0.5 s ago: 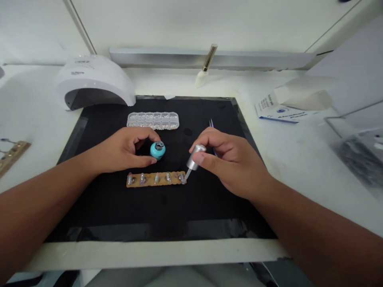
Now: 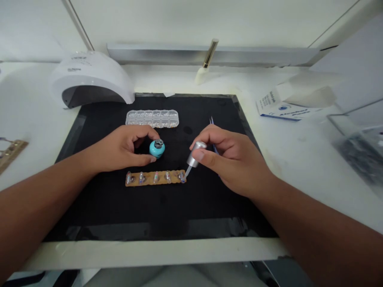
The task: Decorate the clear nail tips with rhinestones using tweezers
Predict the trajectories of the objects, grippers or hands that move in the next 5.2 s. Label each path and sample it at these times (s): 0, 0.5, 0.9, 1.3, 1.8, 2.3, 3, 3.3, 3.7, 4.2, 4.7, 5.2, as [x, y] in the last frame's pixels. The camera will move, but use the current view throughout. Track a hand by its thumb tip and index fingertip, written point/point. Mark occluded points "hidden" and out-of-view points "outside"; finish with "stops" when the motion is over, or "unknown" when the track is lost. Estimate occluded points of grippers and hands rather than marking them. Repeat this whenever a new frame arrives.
right hand: [189, 150]/[193, 154] [188, 149]/[193, 153] [189, 146]/[194, 151] [190, 143]/[195, 151] [190, 144]/[195, 151] [190, 140]/[196, 149] [188, 144]/[194, 152] [189, 140]/[195, 149] [185, 147]/[192, 153] [188, 141]/[194, 151] [187, 144]/[194, 152] [186, 149]/[194, 155]

